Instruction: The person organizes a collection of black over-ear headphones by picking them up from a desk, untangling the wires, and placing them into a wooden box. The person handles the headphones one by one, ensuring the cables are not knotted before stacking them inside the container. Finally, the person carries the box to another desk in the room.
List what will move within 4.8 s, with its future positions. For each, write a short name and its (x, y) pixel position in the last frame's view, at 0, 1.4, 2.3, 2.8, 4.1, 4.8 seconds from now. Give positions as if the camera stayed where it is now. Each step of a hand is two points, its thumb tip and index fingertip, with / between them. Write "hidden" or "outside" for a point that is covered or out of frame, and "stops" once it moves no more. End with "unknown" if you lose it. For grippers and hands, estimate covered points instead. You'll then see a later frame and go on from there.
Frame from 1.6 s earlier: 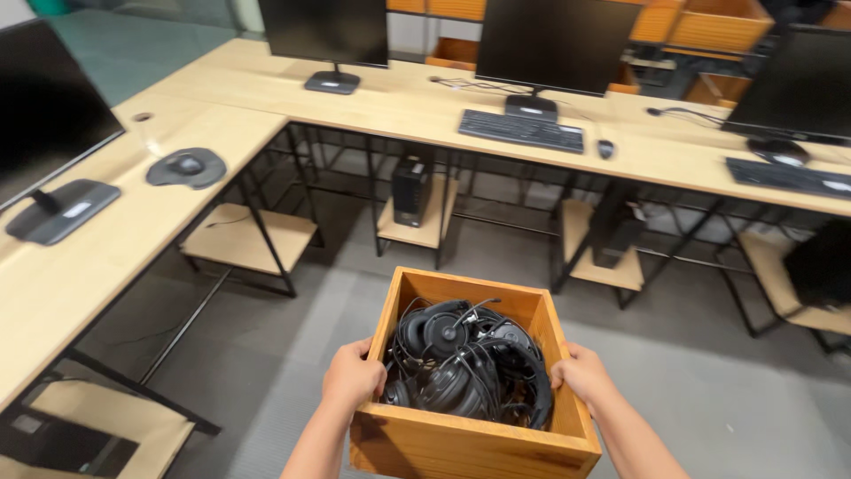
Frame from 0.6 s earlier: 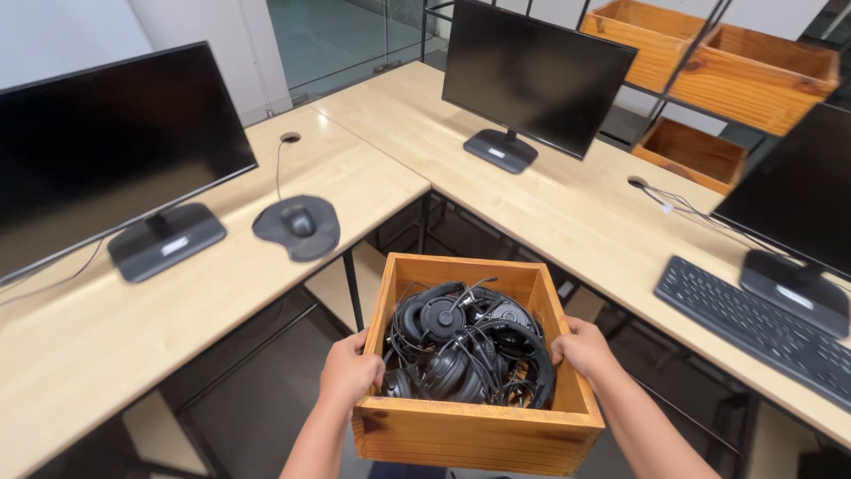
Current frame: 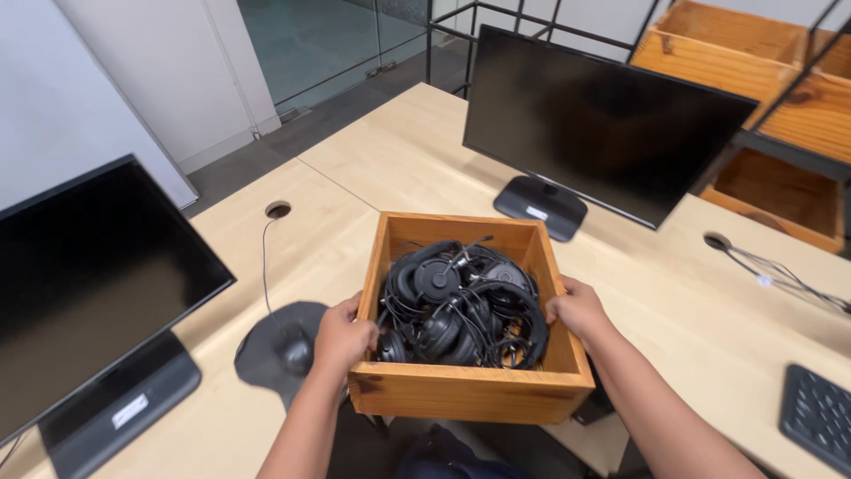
wooden box of black headphones: (467, 317) (370, 94) (353, 66) (342, 54) (322, 48) (298, 54)
left hand: (371, 335)/(373, 290) (341, 140)/(318, 130) (328, 111)/(302, 102) (363, 80)/(341, 58) (341, 87)/(315, 68) (325, 92)/(297, 76)
right hand: (552, 313)/(543, 286) (411, 100)/(400, 76) (399, 92)/(396, 83) (383, 80)/(383, 74) (359, 75)/(363, 72) (341, 78)/(344, 75)

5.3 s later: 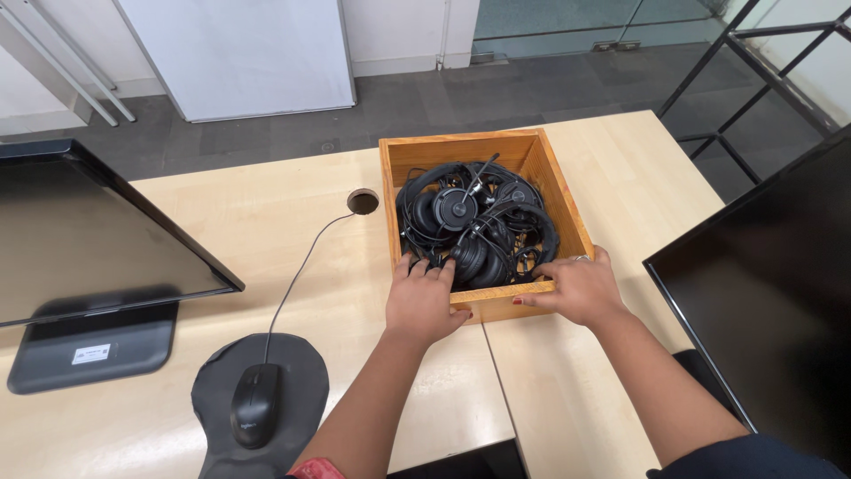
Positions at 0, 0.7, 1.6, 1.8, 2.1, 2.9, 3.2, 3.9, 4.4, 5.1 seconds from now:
wooden box of black headphones: (481, 222) (445, 206) (703, 311) (703, 311) hidden hidden hidden hidden hidden hidden
left hand: (466, 315)/(446, 261) (433, 298)/(420, 252) outside outside outside outside outside outside outside outside
right hand: (514, 308)/(542, 281) (493, 267)/(505, 231) (487, 423)/(521, 350) outside/(411, 415) outside outside outside outside outside outside

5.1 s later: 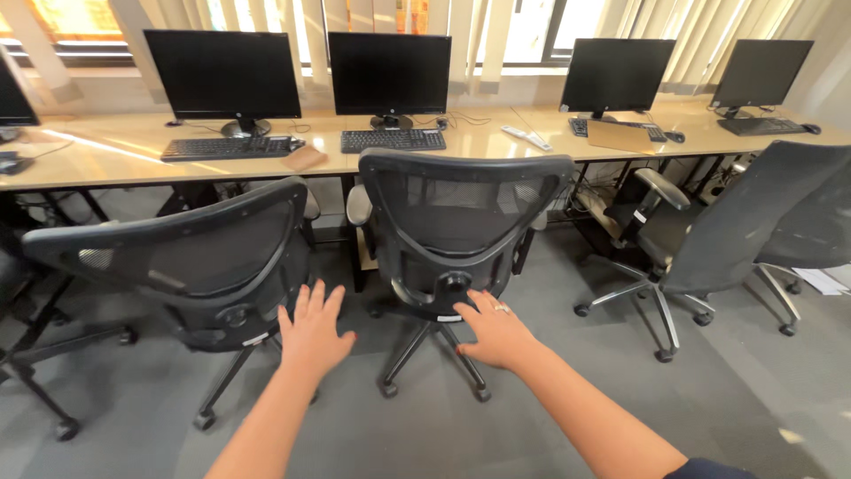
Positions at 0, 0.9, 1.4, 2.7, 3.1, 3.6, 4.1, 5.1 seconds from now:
small brown cloth: (304, 157) (304, 157) (304, 157) (304, 157) (304, 157) (324, 144) (305, 140) (84, 135)
left hand: (352, 339)/(338, 288) (205, 211)/(138, 210) (191, 214)/(144, 203) (207, 170)/(183, 149) (193, 184)/(174, 165) (197, 196)/(183, 178) (203, 197)/(187, 178) (68, 141)/(101, 154)
right hand: (460, 353)/(458, 305) (306, 207)/(301, 170) (285, 204)/(285, 202) (309, 169)/(313, 161) (325, 179)/(329, 172) (336, 184)/(333, 176) (296, 167)/(304, 163) (128, 165)/(101, 154)

